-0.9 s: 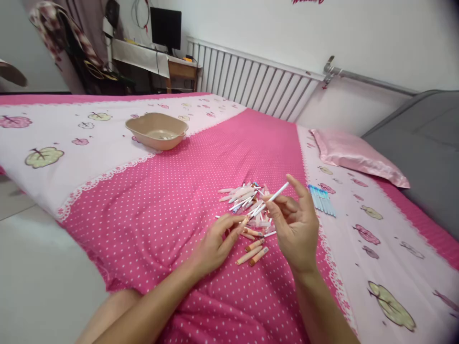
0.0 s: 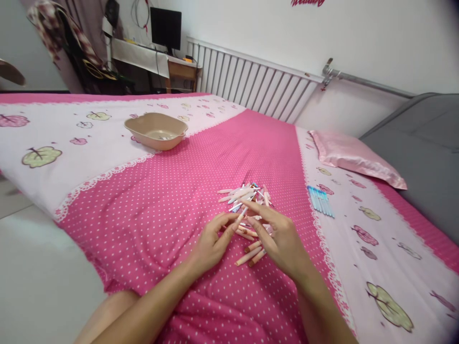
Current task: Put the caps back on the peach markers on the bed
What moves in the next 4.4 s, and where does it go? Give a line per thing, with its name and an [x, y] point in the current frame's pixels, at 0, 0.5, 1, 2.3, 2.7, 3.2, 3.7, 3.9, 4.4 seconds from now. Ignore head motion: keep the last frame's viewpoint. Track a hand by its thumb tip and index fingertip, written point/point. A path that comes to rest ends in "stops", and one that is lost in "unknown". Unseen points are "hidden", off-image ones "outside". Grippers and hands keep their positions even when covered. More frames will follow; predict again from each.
peach marker tube: hidden hidden hidden [268, 215] [262, 211] [259, 213] [259, 212] [270, 204] [266, 204]
right hand: [254, 218]/[241, 200] [257, 233]/[251, 235] [256, 216]/[254, 219] [265, 215]/[258, 212] [255, 216]/[254, 219] [253, 218]/[251, 219] [255, 216]/[251, 218] [264, 208]/[257, 205] [273, 207]/[265, 201]

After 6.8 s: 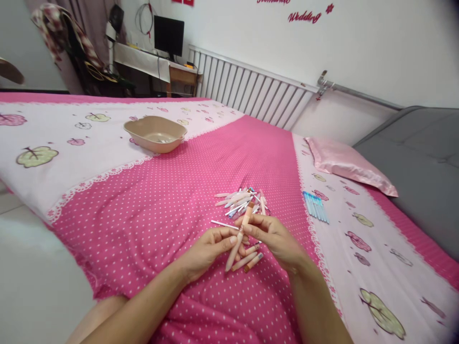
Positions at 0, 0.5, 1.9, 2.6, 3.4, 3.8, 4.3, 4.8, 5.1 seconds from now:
peach marker tube: [245, 222] [245, 221] [242, 223] [241, 222] [236, 217] stops
left hand: [241, 238]/[246, 244] [242, 240]/[247, 241] [240, 238]/[247, 240] [241, 240]/[250, 238] [237, 234]/[236, 235] stops
right hand: [243, 227]/[237, 227] [238, 230]/[237, 221] [242, 229]/[236, 213] [240, 232]/[234, 215] [244, 218]/[240, 207] [260, 206]/[256, 197] [248, 191]/[243, 189] [252, 202]/[244, 200] [254, 207]/[247, 204]

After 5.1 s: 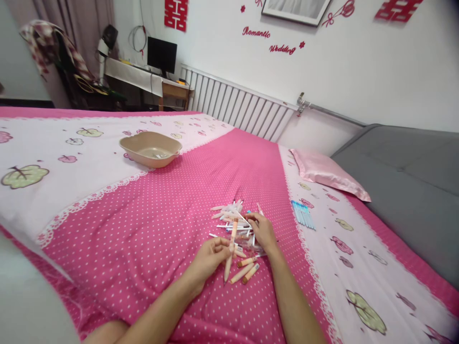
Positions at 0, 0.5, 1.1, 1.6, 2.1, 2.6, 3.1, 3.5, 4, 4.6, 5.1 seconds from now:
translucent pink marker barrel: [229, 265] [231, 263] [231, 265] [232, 267] [232, 267] [232, 267] [232, 267] [232, 267] [232, 268] [230, 266] [213, 230]
peach marker tube: [234, 233] [235, 233] [237, 234] [241, 237] [241, 237] [241, 237] [242, 237] [242, 238] [242, 237] [236, 233] [206, 204]
small brown marker cap: hidden hidden hidden [245, 222] [246, 221] [246, 222] [246, 223] [246, 223] [245, 222] [239, 216] [203, 191]
left hand: [240, 249]/[235, 250] [240, 245]/[236, 248] [242, 248]/[238, 250] [244, 253]/[240, 252] [245, 254]/[240, 254] [245, 254]/[241, 253] [245, 254]/[241, 254] [245, 255]/[241, 254] [244, 254]/[242, 253] [241, 248]/[241, 251] [216, 222]/[208, 216]
right hand: [250, 219]/[243, 216] [254, 223]/[244, 218] [251, 215]/[244, 211] [251, 215]/[244, 211] [251, 215]/[248, 215] [250, 217]/[246, 214] [250, 216]/[250, 214] [250, 214]/[249, 210] [248, 215]/[248, 212] [244, 217]/[243, 211] [214, 236]/[218, 234]

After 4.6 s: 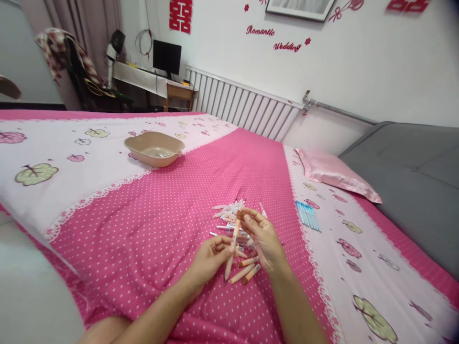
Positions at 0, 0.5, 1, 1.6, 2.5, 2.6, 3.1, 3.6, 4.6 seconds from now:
translucent pink marker barrel: [229, 265] [213, 228] [222, 215] [333, 227] [322, 220] [322, 220] [324, 220] [321, 219] hidden
peach marker tube: [236, 231] [207, 202] [219, 189] [336, 212] [318, 210] [318, 210] [318, 210] [318, 210] hidden
small brown marker cap: [240, 215] [203, 189] [218, 175] [338, 203] [316, 203] [316, 203] [316, 203] [316, 203] hidden
left hand: [240, 246]/[241, 250] [216, 220]/[209, 214] [219, 219]/[208, 203] [227, 239]/[214, 216] [226, 242]/[214, 217] [226, 242]/[214, 217] [225, 242]/[214, 218] [227, 241]/[214, 219] [224, 237]/[211, 215]
right hand: [245, 216]/[244, 210] [214, 234]/[218, 232] [221, 226]/[220, 224] [331, 232]/[334, 234] [325, 225]/[328, 228] [325, 224]/[328, 228] [328, 226]/[326, 226] [325, 224]/[324, 224] [326, 230]/[335, 238]

